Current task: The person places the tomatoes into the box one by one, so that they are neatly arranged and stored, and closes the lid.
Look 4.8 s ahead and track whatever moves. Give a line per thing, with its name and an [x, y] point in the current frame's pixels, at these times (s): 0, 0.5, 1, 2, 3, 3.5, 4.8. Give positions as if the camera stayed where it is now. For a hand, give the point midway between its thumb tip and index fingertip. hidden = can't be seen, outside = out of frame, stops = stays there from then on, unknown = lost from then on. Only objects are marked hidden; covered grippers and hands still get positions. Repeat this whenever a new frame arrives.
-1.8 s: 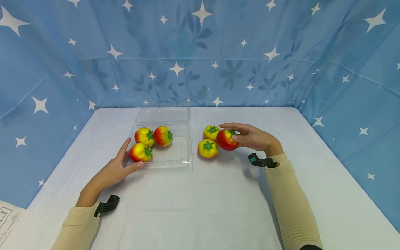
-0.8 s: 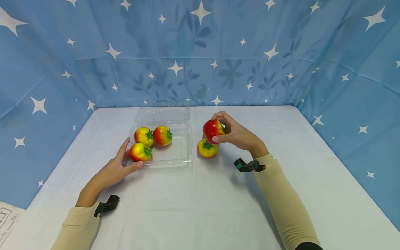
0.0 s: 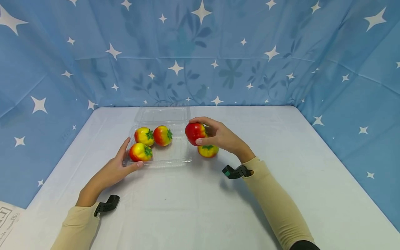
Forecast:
red and yellow tomato: [196, 133] [187, 135] [177, 133] [163, 144] [160, 152] stops
right hand: [195, 132] [186, 133] [174, 133] [160, 144] [157, 150] [158, 151] [163, 142]

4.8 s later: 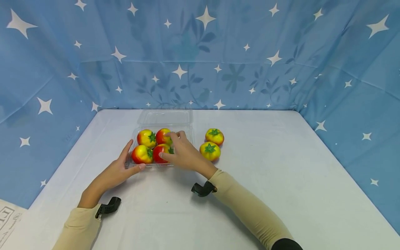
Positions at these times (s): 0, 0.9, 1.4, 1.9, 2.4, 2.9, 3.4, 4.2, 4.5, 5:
red and yellow tomato: [214, 138] [214, 138] [214, 138] [214, 138] [214, 137] [215, 137] [219, 137] [224, 137] stops
right hand: [166, 145] [199, 120] [215, 120] [217, 126] [214, 132] [216, 134] [222, 133] [228, 137] [227, 136] [226, 134]

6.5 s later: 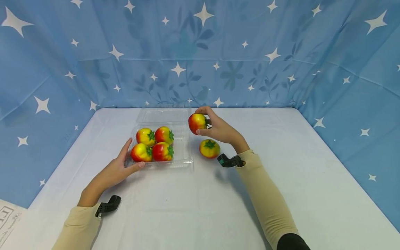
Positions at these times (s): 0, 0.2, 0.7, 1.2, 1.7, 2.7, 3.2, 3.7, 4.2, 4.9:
red and yellow tomato: [198, 124] [192, 124] [183, 128] [181, 133] stops
right hand: [198, 122] [192, 123] [184, 127] [181, 134] [180, 135] [179, 136] [185, 130] [197, 128] [206, 134] [214, 140]

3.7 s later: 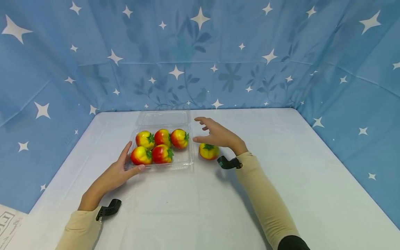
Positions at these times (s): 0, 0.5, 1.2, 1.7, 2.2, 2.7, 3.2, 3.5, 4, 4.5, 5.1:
red and yellow tomato: [209, 151] [209, 151] [209, 151] [211, 151] [210, 147] [209, 145] [209, 143] [208, 140] [202, 133] [188, 135] [180, 143]
right hand: [196, 129] [205, 136] [213, 141] [213, 146] [213, 144] [208, 147] [208, 144] [208, 139] [202, 133] [191, 132] [182, 141]

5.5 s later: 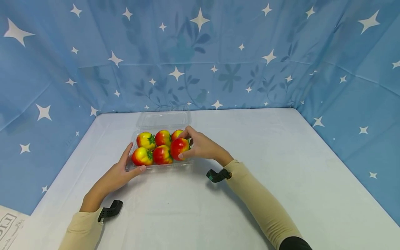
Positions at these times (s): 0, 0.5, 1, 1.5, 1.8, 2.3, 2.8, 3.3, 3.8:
left hand: [141, 155] [141, 155] [141, 155] [140, 155] [134, 150] [122, 141] [122, 133] [133, 128] [134, 128]
right hand: [182, 148] [180, 153] [180, 150] [188, 132] [194, 125] [195, 123] [193, 127] stops

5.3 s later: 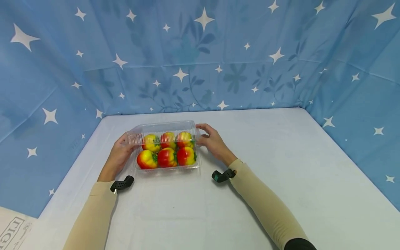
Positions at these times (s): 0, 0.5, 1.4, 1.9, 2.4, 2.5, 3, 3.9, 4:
left hand: [141, 135] [139, 135] [126, 148] [133, 156] [134, 160] [134, 160] [135, 160] [134, 157] [133, 155]
right hand: [198, 133] [199, 132] [198, 134] [198, 135] [197, 135] [197, 136] [199, 147] [199, 151] [199, 151]

